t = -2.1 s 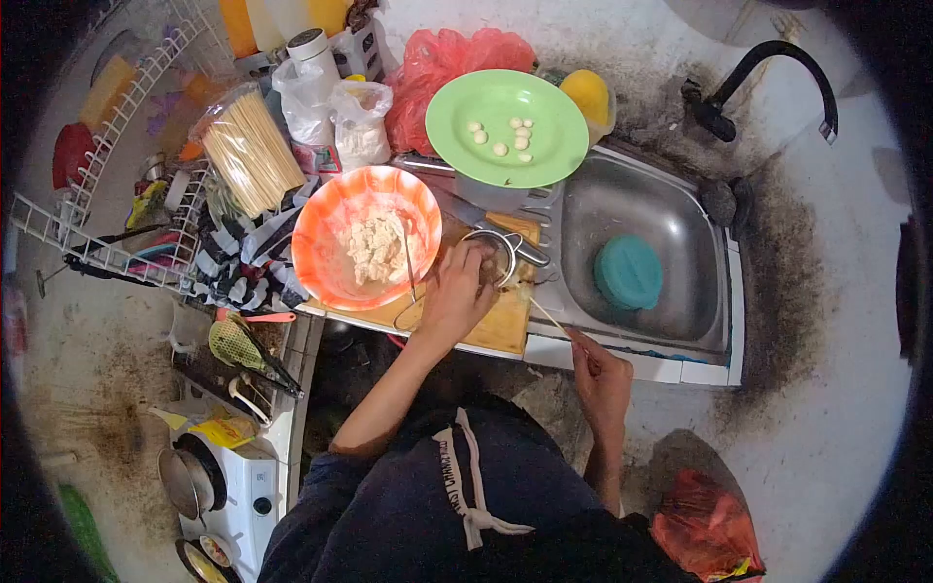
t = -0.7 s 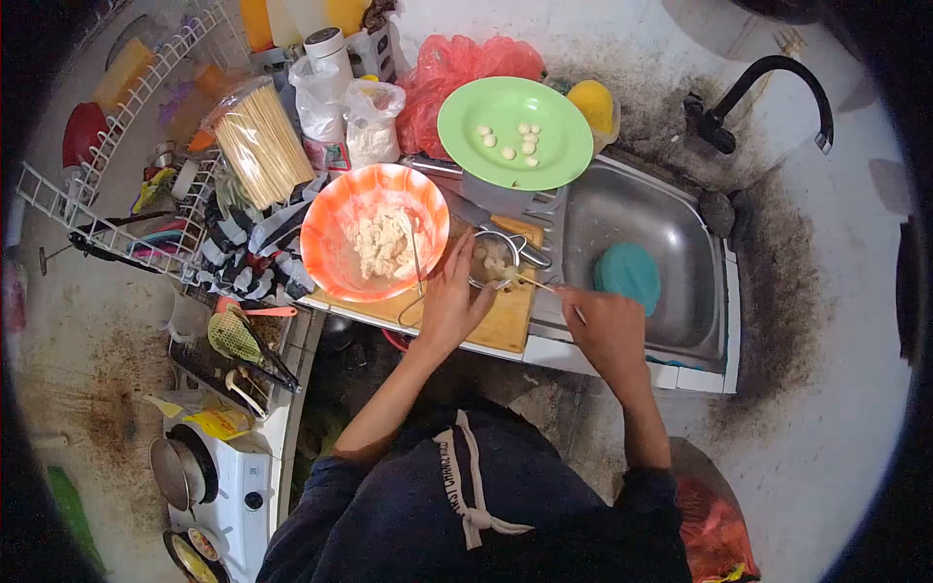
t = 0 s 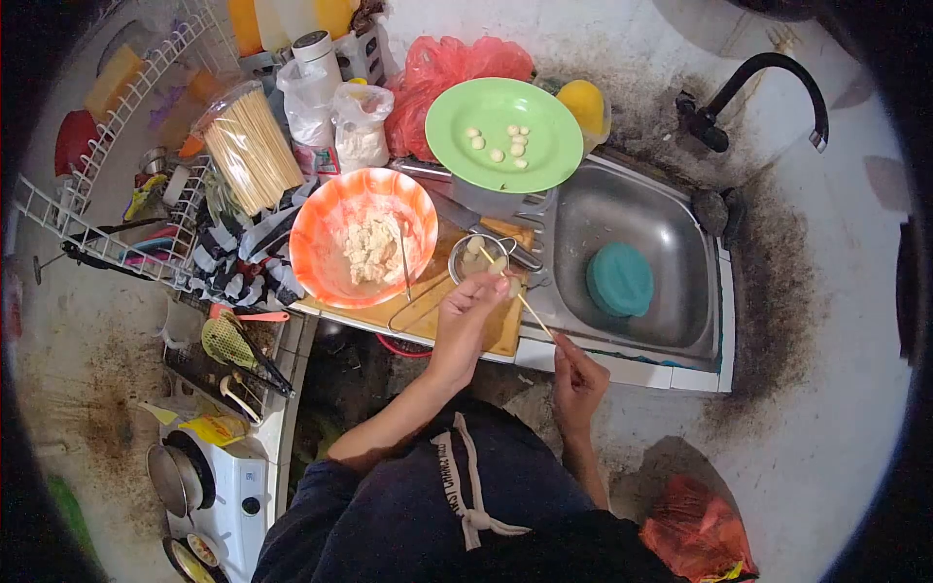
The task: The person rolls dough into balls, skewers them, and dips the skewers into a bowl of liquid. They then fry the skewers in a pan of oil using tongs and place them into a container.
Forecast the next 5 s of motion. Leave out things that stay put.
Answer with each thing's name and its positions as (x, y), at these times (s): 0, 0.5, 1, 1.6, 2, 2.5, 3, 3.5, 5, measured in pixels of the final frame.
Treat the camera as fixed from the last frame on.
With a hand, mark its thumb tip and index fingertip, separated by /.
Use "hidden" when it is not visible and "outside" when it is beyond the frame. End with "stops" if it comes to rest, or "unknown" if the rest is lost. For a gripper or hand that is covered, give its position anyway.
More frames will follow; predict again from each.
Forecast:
bamboo skewer: (520, 297) (514, 300) (508, 302) (504, 305) (509, 304) (504, 311) (515, 316) (511, 313) (510, 309)
boiled dough ball: (513, 287) (506, 291) (498, 292) (493, 295) (499, 296) stops
boiled dough ball: (500, 264) (493, 268) (488, 272) (484, 278) (489, 279) (483, 282) (494, 289) stops
boiled dough ball: hidden (472, 245) (468, 247) (462, 251) (468, 252) (466, 256) (480, 267) (475, 264) (482, 270)
left hand: (495, 281)/(506, 273) (484, 268)/(495, 261) (479, 276)/(488, 266) (448, 256)/(460, 244) (461, 266)/(455, 248) (447, 256)/(435, 222) (468, 263)/(450, 215) (474, 270)/(445, 218) (474, 270)/(448, 220)
right hand: (557, 350)/(556, 333) (551, 355)/(549, 338) (542, 358)/(543, 337) (539, 360)/(540, 338) (544, 359)/(542, 343) stops

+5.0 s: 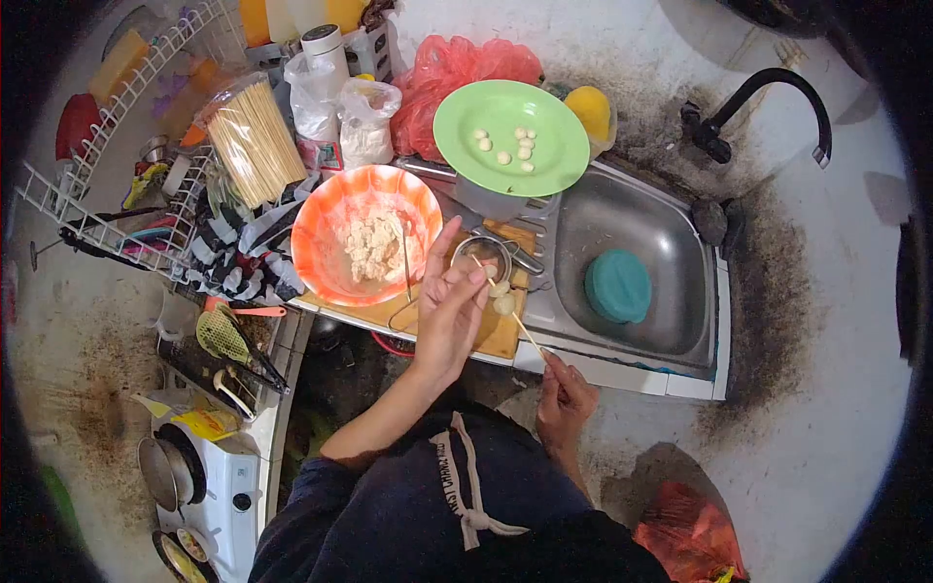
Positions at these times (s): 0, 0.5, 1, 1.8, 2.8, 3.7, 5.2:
bamboo skewer: (513, 312) (517, 313) (540, 310) (518, 292) (531, 317) (518, 318) outside
boiled dough ball: (504, 303) (507, 304) (519, 292) (497, 276) (521, 307) (510, 308) (233, 552)
boiled dough ball: (499, 289) (503, 289) (510, 285) (489, 269) (515, 292) (504, 295) (225, 550)
boiled dough ball: (488, 273) (496, 276) (504, 276) (482, 262) (508, 279) (498, 285) (218, 547)
boiled dough ball: hidden hidden hidden hidden (499, 268) (487, 273) (213, 546)
left hand: (482, 272)/(456, 221) (484, 277)/(461, 225) (469, 315)/(460, 267) (463, 291)/(456, 252) (493, 281)/(504, 271) (472, 275)/(480, 270) (267, 579)/(260, 569)
right hand: (549, 368)/(545, 351) (550, 368)/(547, 352) (571, 348)/(570, 328) (550, 322)/(545, 302) (559, 363)/(558, 348) (549, 367)/(550, 348) (294, 572)/(293, 568)

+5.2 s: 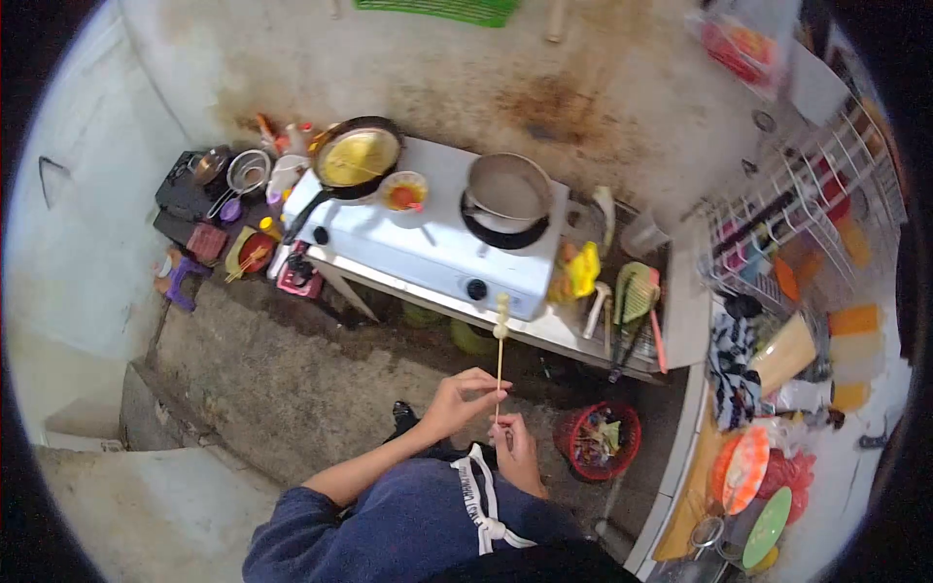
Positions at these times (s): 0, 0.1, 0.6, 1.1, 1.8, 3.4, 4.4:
bamboo skewer: (500, 359) (435, 334) (369, 213) (393, 179) (381, 193) hidden hidden
boiled dough ball: (500, 331) (443, 307) (380, 200) (406, 172) hidden hidden hidden
boiled dough ball: (501, 318) (444, 295) (380, 194) (407, 167) hidden hidden hidden
boiled dough ball: (503, 308) (444, 285) (380, 188) (408, 163) hidden hidden hidden
boiled dough ball: (503, 299) (444, 277) (380, 183) (409, 159) hidden hidden hidden
left hand: (502, 397)/(507, 385) (445, 373)/(451, 360) (351, 284)/(351, 269) (356, 235)/(363, 230) (347, 229)/(360, 220) (632, 515)/(628, 527) (731, 461)/(745, 455)
right hand: (501, 423)/(500, 418) (444, 405)/(443, 399) (378, 274)/(376, 268) (387, 226)/(388, 225) (385, 247)/(393, 244) (612, 508)/(629, 526) (738, 459)/(740, 450)

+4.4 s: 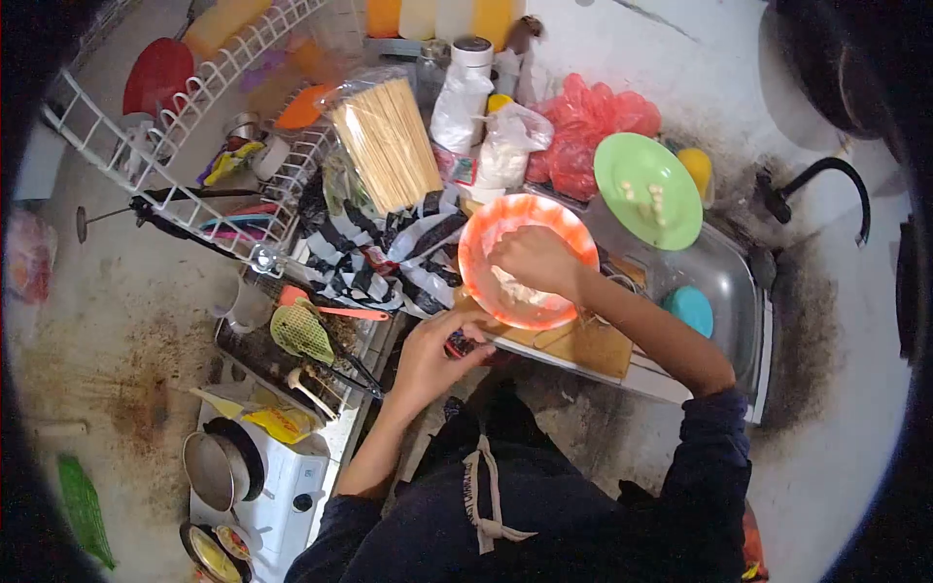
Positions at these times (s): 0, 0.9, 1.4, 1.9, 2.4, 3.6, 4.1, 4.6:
small piece of raw dough: hidden (533, 235) (540, 240) (556, 240) (550, 232) (576, 233) (576, 228) (564, 237)
left hand: (485, 346)/(485, 314) (539, 252)/(530, 213) (535, 255)/(527, 233) (557, 254)/(547, 240) (544, 241)/(535, 238) (545, 258)/(542, 246) (521, 276)/(514, 269) (551, 227)/(554, 209)
right hand: (510, 264)/(498, 256) (540, 240)/(533, 227) (554, 241)/(547, 232) (564, 244)/(551, 234) (562, 232)/(547, 225) (579, 238)/(568, 230) (582, 237)/(572, 222) (573, 244)/(566, 232)

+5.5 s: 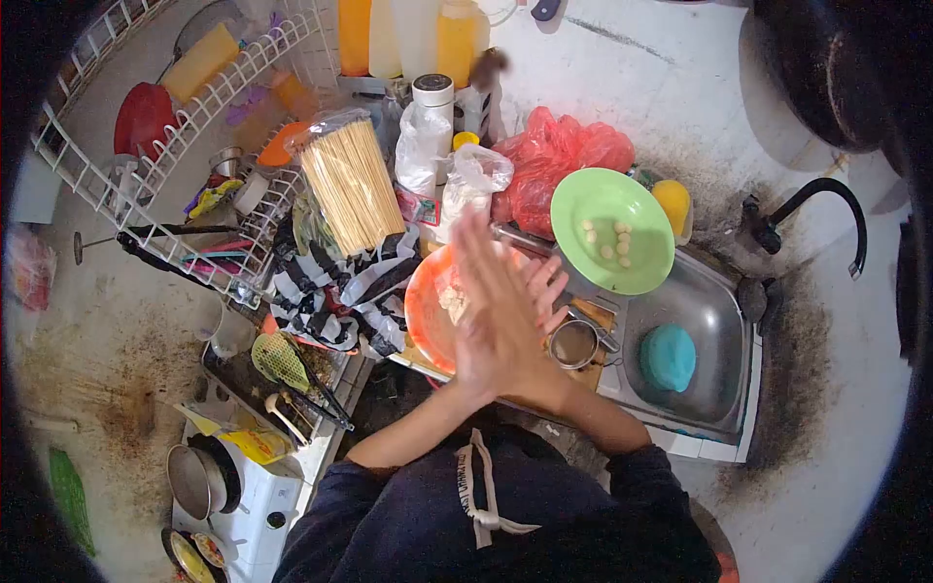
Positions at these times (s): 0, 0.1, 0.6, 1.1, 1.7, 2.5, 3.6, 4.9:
left hand: (457, 275)/(491, 225) (470, 266)/(522, 239) (460, 285)/(499, 254) (442, 300)/(475, 235) (454, 269)/(489, 233) (470, 266)/(488, 221) (456, 260)/(500, 210) (592, 209)/(618, 206)
right hand: (438, 337)/(462, 231) (433, 363)/(439, 256) (454, 309)/(468, 221) (440, 349)/(492, 245) (454, 335)/(474, 247) (491, 297)/(509, 224) (473, 356)/(514, 254) (657, 207)/(650, 138)

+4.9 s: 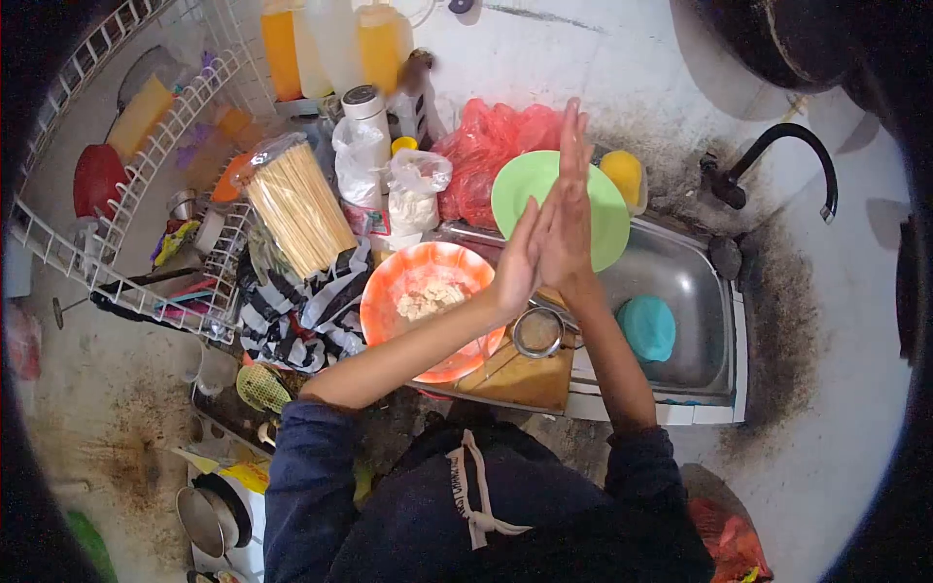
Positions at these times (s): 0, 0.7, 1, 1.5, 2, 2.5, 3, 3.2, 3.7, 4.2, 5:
small metal strainer: (536, 332) (536, 332) (536, 332) (539, 330) (556, 332) (540, 349) (529, 356) stops
metal spoon: (484, 350) (484, 350) (484, 350) (484, 350) (484, 350) (484, 350) (467, 325) (470, 327) (430, 280) (389, 261) (354, 277)
left hand: (522, 196)/(555, 187) (552, 142)/(573, 137) (530, 164)/(569, 149) (406, 294)/(448, 262) (326, 317)/(347, 293) (375, 327)/(376, 309) (464, 357)/(470, 334) (469, 330)/(468, 310) (449, 266)/(449, 254) (388, 251)/(391, 249) (338, 266)/(337, 259)
right hand: (577, 183)/(568, 112) (595, 145)/(597, 103) (538, 200)/(554, 144) (554, 336)/(557, 302) (576, 343)/(577, 333) (569, 370)/(570, 362) (474, 305)/(472, 298) (474, 296)/(475, 291) (478, 286)/(474, 264) (439, 302)/(428, 273) (450, 301)/(445, 281)

